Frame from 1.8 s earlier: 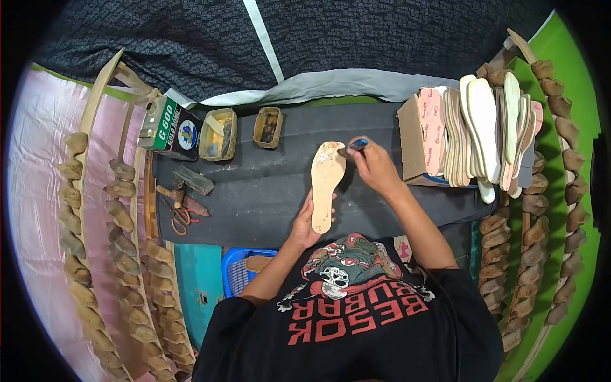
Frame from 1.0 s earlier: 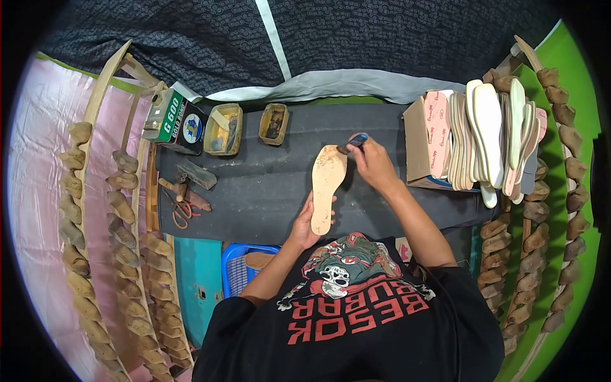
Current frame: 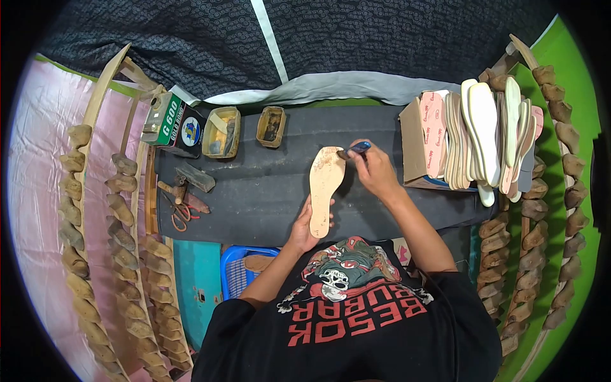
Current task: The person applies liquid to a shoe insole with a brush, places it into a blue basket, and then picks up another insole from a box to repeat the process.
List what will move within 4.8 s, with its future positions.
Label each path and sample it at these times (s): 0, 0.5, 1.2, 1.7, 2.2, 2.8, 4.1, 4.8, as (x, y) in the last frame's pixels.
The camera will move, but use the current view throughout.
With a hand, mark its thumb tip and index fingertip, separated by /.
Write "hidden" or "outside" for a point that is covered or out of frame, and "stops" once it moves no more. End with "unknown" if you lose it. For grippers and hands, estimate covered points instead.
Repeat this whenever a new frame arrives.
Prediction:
tan shoe insole: (323, 190) (326, 194) (327, 198) (318, 203) (319, 204) (293, 193) (297, 185) (312, 183)
blue-handled brush: (356, 149) (363, 150) (360, 158) (349, 170) (352, 179) (313, 127) (322, 123) (340, 154)
left hand: (308, 205)/(318, 190) (309, 209)/(320, 194) (310, 213)/(319, 197) (299, 216)/(314, 201) (301, 217)/(314, 202) (279, 209)/(288, 193) (282, 200)/(291, 185) (299, 197)/(307, 181)
right hand: (354, 153)/(356, 150) (359, 153)/(361, 147) (355, 163)/(359, 157) (343, 175)/(346, 169) (348, 182)/(350, 177) (308, 131)/(311, 129) (316, 125)/(318, 124) (336, 159)/(338, 156)

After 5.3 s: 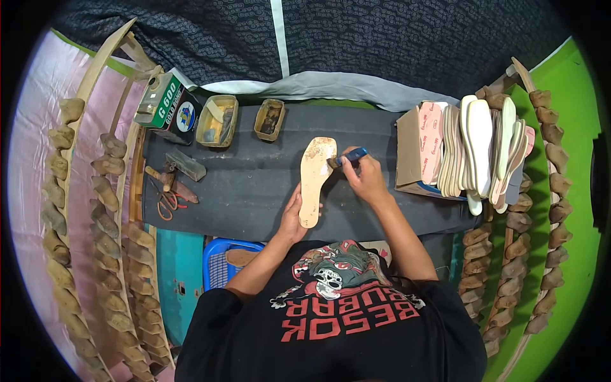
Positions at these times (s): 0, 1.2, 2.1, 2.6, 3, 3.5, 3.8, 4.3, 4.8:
tan shoe insole: (313, 181) (318, 187) (321, 192) (323, 194) (326, 196) (331, 197) (332, 198) (330, 196) (321, 194)
blue-handled brush: (348, 157) (353, 164) (339, 186) (347, 184) (363, 172) (363, 177) (357, 183) (352, 190) (348, 161)
left hand: (298, 194)/(305, 181) (303, 199)/(312, 188) (306, 204)/(316, 193) (309, 206)/(317, 195) (312, 206)/(319, 195) (316, 207)/(324, 196) (318, 207)/(327, 196) (316, 206)/(324, 194) (307, 205)/(314, 193)
right hand: (345, 162)/(346, 159) (347, 169)/(350, 162) (339, 192)/(339, 182) (346, 188)/(346, 181) (361, 175)/(362, 170) (361, 179)/(362, 174) (355, 185)/(356, 180) (350, 193)/(352, 186) (346, 163)/(347, 156)

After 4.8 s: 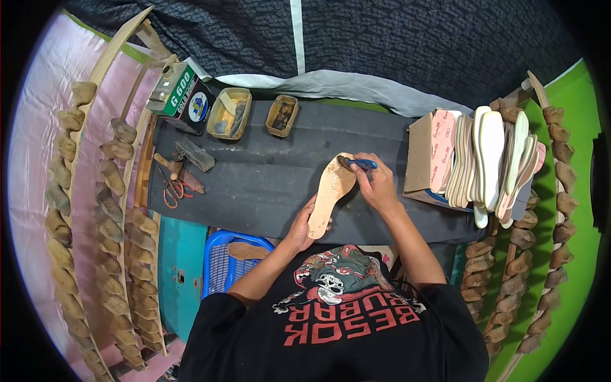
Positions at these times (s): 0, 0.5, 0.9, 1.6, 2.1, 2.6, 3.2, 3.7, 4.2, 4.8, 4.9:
tan shoe insole: (328, 194) (292, 193) (270, 201) (301, 185) (315, 179) (314, 183) (317, 186) (318, 189) (318, 192) (315, 188) (315, 185)
blue-handled brush: (358, 163) (307, 111) (294, 108) (318, 142) (337, 150) (337, 155) (338, 149) (339, 154) (336, 162) (341, 175) (336, 183)
left hand: (313, 204)/(322, 192) (279, 208)/(290, 195) (259, 220)/(268, 204) (286, 193)/(296, 177) (299, 189)/(309, 175) (297, 195)/(308, 177) (299, 197)/(310, 179) (301, 199)/(312, 181) (299, 203)/(311, 185) (296, 199)/(308, 181) (296, 198)/(307, 179)
right hand: (355, 165)/(357, 158) (302, 113)/(303, 112) (287, 111)/(293, 114) (314, 144)/(315, 141) (335, 152)/(335, 148) (335, 159)/(335, 155) (336, 151)/(337, 147) (336, 156)/(336, 152) (333, 167)/(332, 160) (338, 178)/(339, 173) (334, 186)/(335, 181)

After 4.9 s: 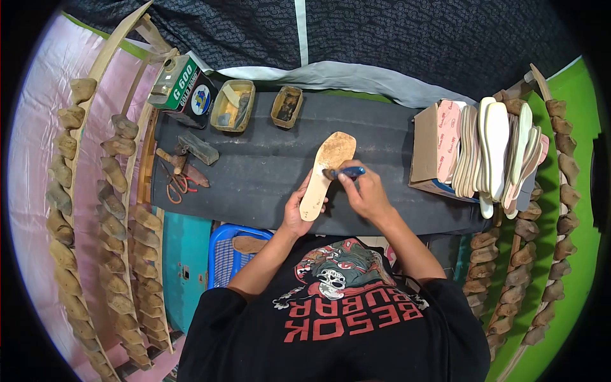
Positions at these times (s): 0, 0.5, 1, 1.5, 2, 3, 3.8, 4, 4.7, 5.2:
tan shoe insole: (323, 176) (325, 173) (335, 184) (338, 183) (338, 184) (303, 178) (276, 181) (276, 177) (313, 149) (328, 153)
blue-handled brush: (346, 173) (348, 174) (355, 152) (359, 150) (361, 158) (322, 102) (292, 97) (305, 89) (334, 160) (338, 179)
left hand: (304, 189)/(314, 170) (307, 186)/(317, 168) (316, 193)/(328, 176) (320, 192)/(331, 176) (320, 191)/(331, 175) (284, 195)/(293, 175) (262, 199)/(268, 181) (264, 195)/(269, 178) (297, 166)/(303, 146) (310, 167)/(317, 149)
right hand: (344, 176)/(344, 171) (345, 177)/(347, 171) (352, 156)/(352, 152) (357, 155)/(358, 150) (358, 163)/(358, 156) (319, 105)/(321, 101) (289, 99)/(296, 97) (298, 91)/(300, 91) (330, 168)/(331, 159) (337, 186)/(337, 179)

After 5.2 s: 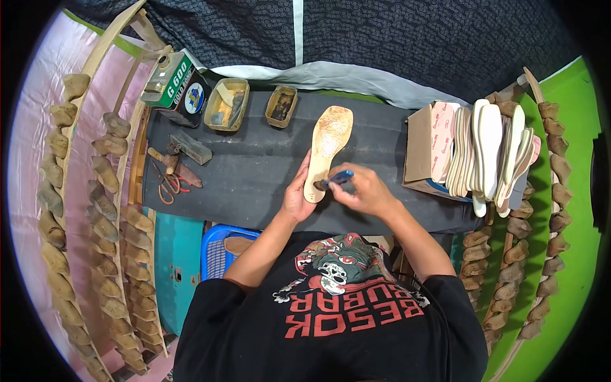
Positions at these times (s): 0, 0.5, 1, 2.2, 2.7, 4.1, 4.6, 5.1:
tan shoe insole: (324, 153) (326, 157) (331, 158) (329, 155) (335, 159) (332, 145) (342, 143) (341, 142)
blue-handled brush: (335, 179) (345, 174) (348, 160) (330, 205) (339, 181) (357, 180) (377, 163) (371, 174)
left hand: (306, 166)/(313, 149) (307, 169)/(315, 152) (312, 173)/(321, 155) (309, 171)/(320, 149) (314, 173)/(326, 153) (321, 164)/(321, 140) (328, 166)/(329, 143) (328, 164)/(328, 143)
right hand: (334, 186)/(334, 179) (344, 181)/(345, 169) (346, 167)/(347, 157) (334, 214)/(327, 199) (341, 189)/(335, 172) (353, 185)/(355, 176) (372, 167)/(375, 162) (367, 180)/(370, 172)

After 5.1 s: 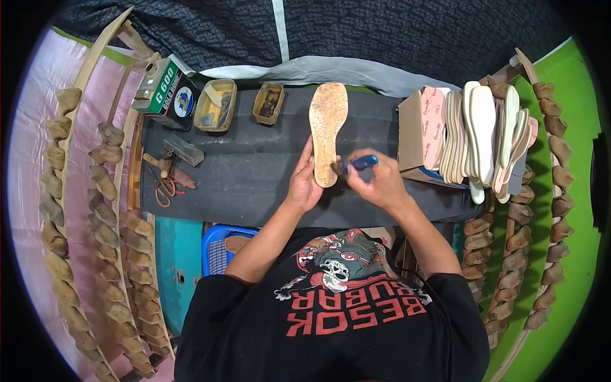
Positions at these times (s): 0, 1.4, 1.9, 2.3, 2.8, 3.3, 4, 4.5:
tan shoe insole: (327, 134) (335, 135) (332, 136) (331, 134) (336, 136) (355, 149) (333, 153) (274, 207)
blue-handled brush: (356, 164) (351, 169) (369, 154) (368, 164) (356, 165) (381, 126) (364, 165) (305, 203)
left hand: (314, 157)/(314, 136) (321, 153)/(332, 135) (319, 154)/(328, 135) (319, 153)/(328, 134) (324, 155)/(333, 137) (340, 168)/(350, 149) (324, 171)/(325, 153) (284, 226)/(276, 206)
right hand: (351, 170)/(355, 162) (344, 174)/(346, 167) (365, 157)/(368, 149) (364, 169)/(365, 162) (351, 172)/(350, 165) (375, 128)/(372, 119) (357, 166)/(352, 161) (301, 216)/(288, 207)

